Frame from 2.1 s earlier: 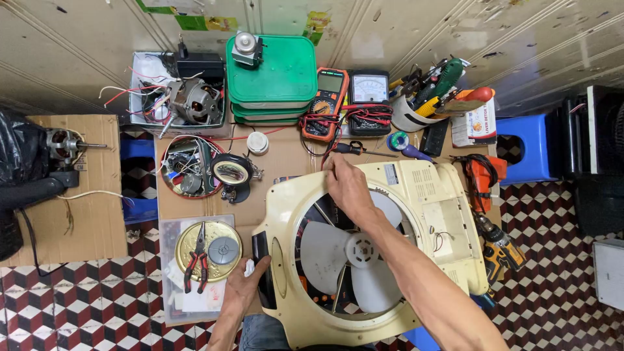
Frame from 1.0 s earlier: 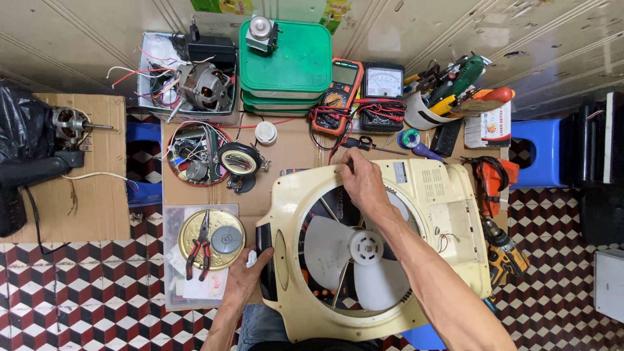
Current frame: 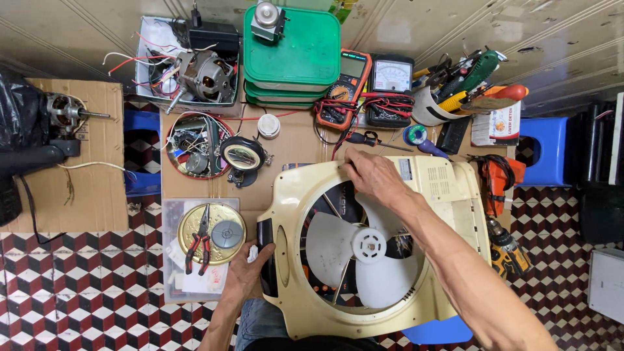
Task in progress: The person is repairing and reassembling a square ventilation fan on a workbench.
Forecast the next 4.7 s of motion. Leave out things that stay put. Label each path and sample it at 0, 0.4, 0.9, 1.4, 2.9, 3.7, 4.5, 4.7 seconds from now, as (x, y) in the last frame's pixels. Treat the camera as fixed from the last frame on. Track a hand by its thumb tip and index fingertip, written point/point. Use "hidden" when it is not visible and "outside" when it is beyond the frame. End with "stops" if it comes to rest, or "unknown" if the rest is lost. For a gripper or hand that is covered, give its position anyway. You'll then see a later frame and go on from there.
small crumpled white cloth: (253, 253) (253, 254) (329, 184) (340, 174) (334, 171) (337, 173) (336, 169) (322, 172)
left hand: (271, 248)/(260, 244) (271, 249)/(260, 245) (338, 186)/(332, 167) (343, 174)/(345, 162) (336, 173)/(338, 161) (342, 173)/(342, 163) (343, 173)/(338, 161) (339, 178)/(326, 152)
right hand: (347, 166)/(352, 162) (350, 169)/(346, 163) (358, 168)/(352, 152) (352, 164)/(352, 152) (349, 160)/(360, 162) (358, 170)/(353, 158) (354, 166)/(356, 162) (361, 169)/(357, 157)

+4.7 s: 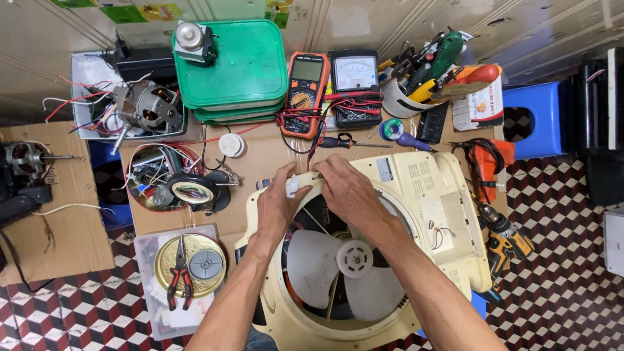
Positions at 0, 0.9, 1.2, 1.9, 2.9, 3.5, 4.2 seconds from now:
small screwdriver with black and red handle: hidden hidden hidden hidden (343, 170) (398, 167) (382, 160)
small crumpled white cloth: (292, 185) (286, 189) (286, 190) (288, 188) (307, 184) stops
left hand: (310, 189)/(293, 164) (305, 192)/(286, 173) (304, 194)/(287, 174) (303, 192)/(287, 174) (310, 207)/(297, 181) (305, 208)/(292, 181) (305, 206)/(294, 180)
right hand: (323, 181)/(318, 170) (314, 178)/(316, 174) (316, 177)/(321, 174) (315, 177)/(323, 175) (342, 174)/(344, 156) (402, 164)/(411, 156) (381, 162)/(382, 156)

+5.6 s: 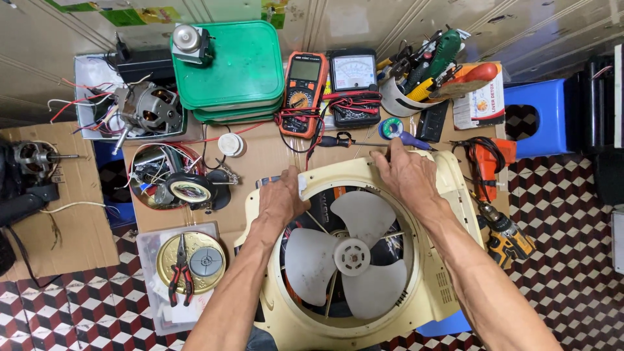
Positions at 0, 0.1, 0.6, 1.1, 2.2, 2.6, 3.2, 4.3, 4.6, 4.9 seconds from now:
cream square ventilation fan: (359, 255) (359, 256) (358, 256) (355, 257) (350, 254) (347, 254) stops
right hand: (377, 156)/(394, 155) (378, 153)/(395, 154) (381, 162)/(383, 154) (383, 157)/(394, 165) (386, 168)/(397, 169) (378, 162)/(393, 170) (374, 166)/(393, 167) (390, 166)/(389, 164) (373, 158)/(387, 172) (374, 167)/(393, 176)

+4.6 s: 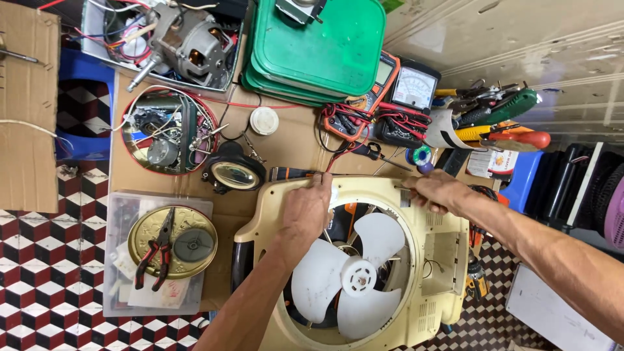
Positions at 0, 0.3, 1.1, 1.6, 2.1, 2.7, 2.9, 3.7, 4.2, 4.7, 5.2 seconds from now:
cream square ventilation fan: (363, 274) (362, 274) (362, 272) (361, 271) (367, 273) (392, 285) (374, 282) (366, 272) (377, 281) (366, 275) (367, 275)
small screwdriver with black and red handle: hidden hidden hidden hidden hidden (475, 275) (476, 278) (471, 318) (457, 310) hidden hidden
small crumpled white cloth: (333, 196) (333, 197) (332, 193) (331, 192) (332, 193) (324, 250) (324, 311) (348, 323) (364, 341) (387, 327) (388, 326)
left hand: (328, 215)/(322, 184) (325, 212)/(319, 183) (326, 212)/(321, 186) (321, 211)/(319, 186) (331, 209)/(324, 177) (337, 246)/(333, 231) (343, 302)/(334, 294) (361, 329)/(346, 315) (377, 340)/(366, 332) (389, 330)/(388, 318) (383, 333)/(389, 318)
right hand: (405, 183)/(413, 200) (399, 190)/(414, 204) (403, 187)/(420, 197) (413, 192)/(421, 197) (419, 191)/(430, 193) (474, 283)/(478, 277) (475, 282)/(474, 273) (469, 316)/(470, 311) (453, 313)/(459, 306) (436, 302)/(439, 297) (440, 307)/(439, 300)

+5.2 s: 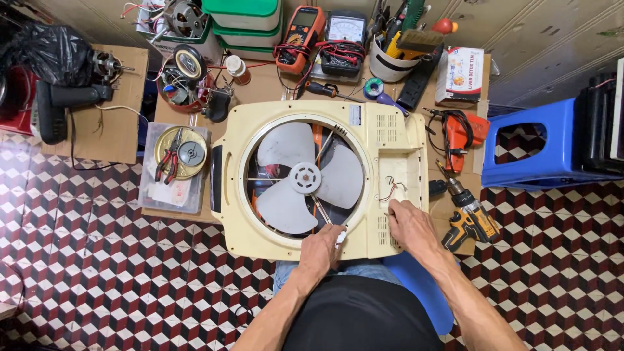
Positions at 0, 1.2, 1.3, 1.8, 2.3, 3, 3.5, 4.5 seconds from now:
small crumpled white cloth: (341, 237) (331, 236) (328, 236) (321, 236) stops
left hand: (337, 243)/(343, 229) (332, 241)/(337, 224) (329, 240)/(332, 223) (327, 238)/(327, 225) (327, 239)/(329, 228) (325, 241)/(325, 229) (324, 240)/(323, 226) (324, 235)/(323, 224)
right hand: (392, 216)/(393, 212) (387, 207)/(397, 209) (386, 204)/(402, 211) (390, 205)/(394, 202) (390, 201)/(395, 199) (391, 218)/(390, 206) (387, 211)/(390, 198) (446, 238)/(453, 232)

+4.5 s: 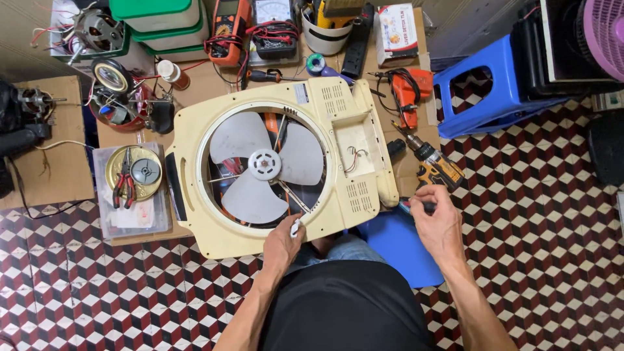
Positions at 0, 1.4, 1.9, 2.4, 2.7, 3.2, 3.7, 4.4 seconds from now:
small screwdriver with black and red handle: (418, 204) hidden (393, 211) (403, 205) (358, 238) (343, 240) hidden hidden
small crumpled white cloth: (295, 227) (312, 269) (310, 273) stops
left hand: (301, 226)/(298, 216) (310, 233)/(311, 238) (310, 232)/(315, 237) (309, 232)/(317, 244) (309, 237)/(311, 246) stops
right hand: (413, 198)/(419, 191) (386, 205)/(395, 209) (389, 213)/(391, 207) (393, 213)/(395, 206) (358, 238)/(363, 229) (342, 239)/(348, 230) (333, 245)/(330, 240) (335, 247)/(331, 242)

